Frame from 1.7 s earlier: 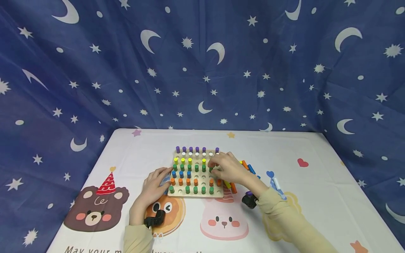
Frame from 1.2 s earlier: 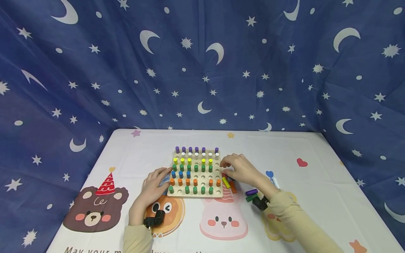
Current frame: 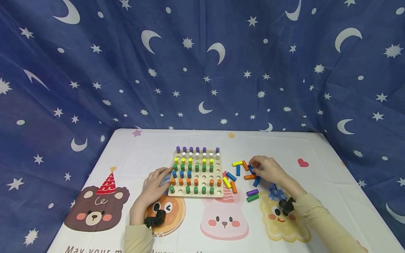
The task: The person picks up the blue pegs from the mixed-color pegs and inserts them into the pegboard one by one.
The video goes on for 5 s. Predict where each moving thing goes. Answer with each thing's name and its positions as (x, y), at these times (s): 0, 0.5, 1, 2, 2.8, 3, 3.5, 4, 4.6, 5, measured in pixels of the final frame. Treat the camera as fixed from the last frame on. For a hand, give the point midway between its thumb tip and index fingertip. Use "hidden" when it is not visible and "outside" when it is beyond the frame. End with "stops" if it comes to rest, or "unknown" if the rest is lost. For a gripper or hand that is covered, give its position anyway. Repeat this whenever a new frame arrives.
blue peg: (251, 169) (251, 169) (251, 168) (251, 168) (249, 167) (247, 165) (241, 165) (231, 165) (219, 166) (211, 167)
right hand: (250, 168) (249, 167) (248, 168) (250, 168) (248, 166) (246, 166) (239, 166) (229, 167) (217, 167) (209, 168)

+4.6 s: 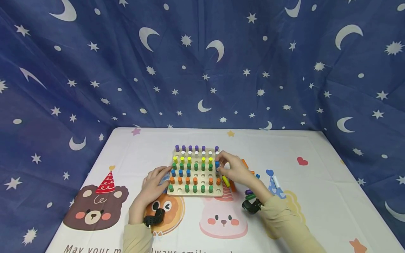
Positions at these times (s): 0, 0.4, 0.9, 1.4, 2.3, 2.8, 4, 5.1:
blue peg: (218, 164) (210, 166) (204, 168) (199, 170) (196, 171) stops
right hand: (216, 165) (208, 167) (202, 168) (198, 170) (196, 171) (195, 172) (200, 169) (229, 173)

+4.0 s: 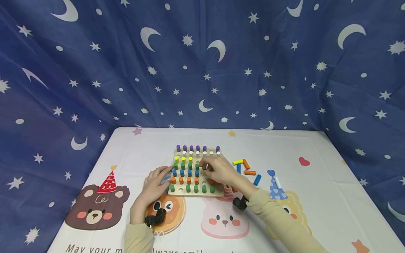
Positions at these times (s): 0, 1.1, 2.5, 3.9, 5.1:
right hand: (201, 169) (231, 174) (259, 176) (256, 178) (251, 176)

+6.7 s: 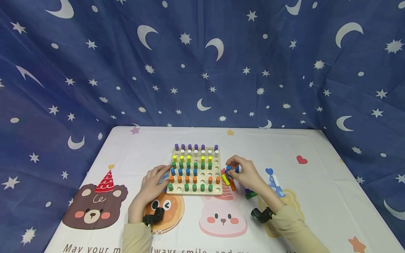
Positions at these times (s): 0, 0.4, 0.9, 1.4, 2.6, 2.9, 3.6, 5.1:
blue peg: (228, 169) (221, 168) (213, 167) (209, 168) (203, 170) stops
right hand: (226, 169) (220, 168) (211, 167) (207, 167) (202, 171) (202, 171) (201, 171) (225, 167)

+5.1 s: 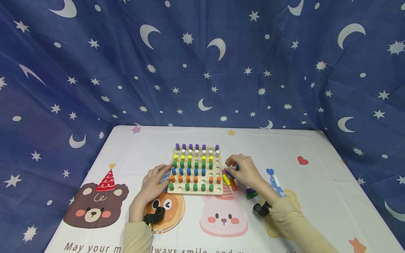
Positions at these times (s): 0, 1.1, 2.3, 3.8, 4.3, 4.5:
blue peg: (237, 168) (237, 168) (237, 165) (229, 165) (220, 168) (218, 168)
right hand: (226, 167) (238, 165) (235, 166) (227, 165) (218, 167) (216, 168)

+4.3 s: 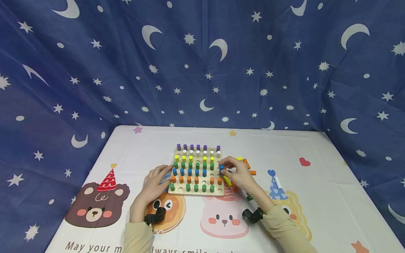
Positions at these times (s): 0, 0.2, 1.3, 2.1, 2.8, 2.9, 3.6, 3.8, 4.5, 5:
blue peg: (221, 169) (219, 169) (212, 171) stops
right hand: (219, 168) (217, 168) (211, 171) (211, 171) (223, 170) (226, 170) stops

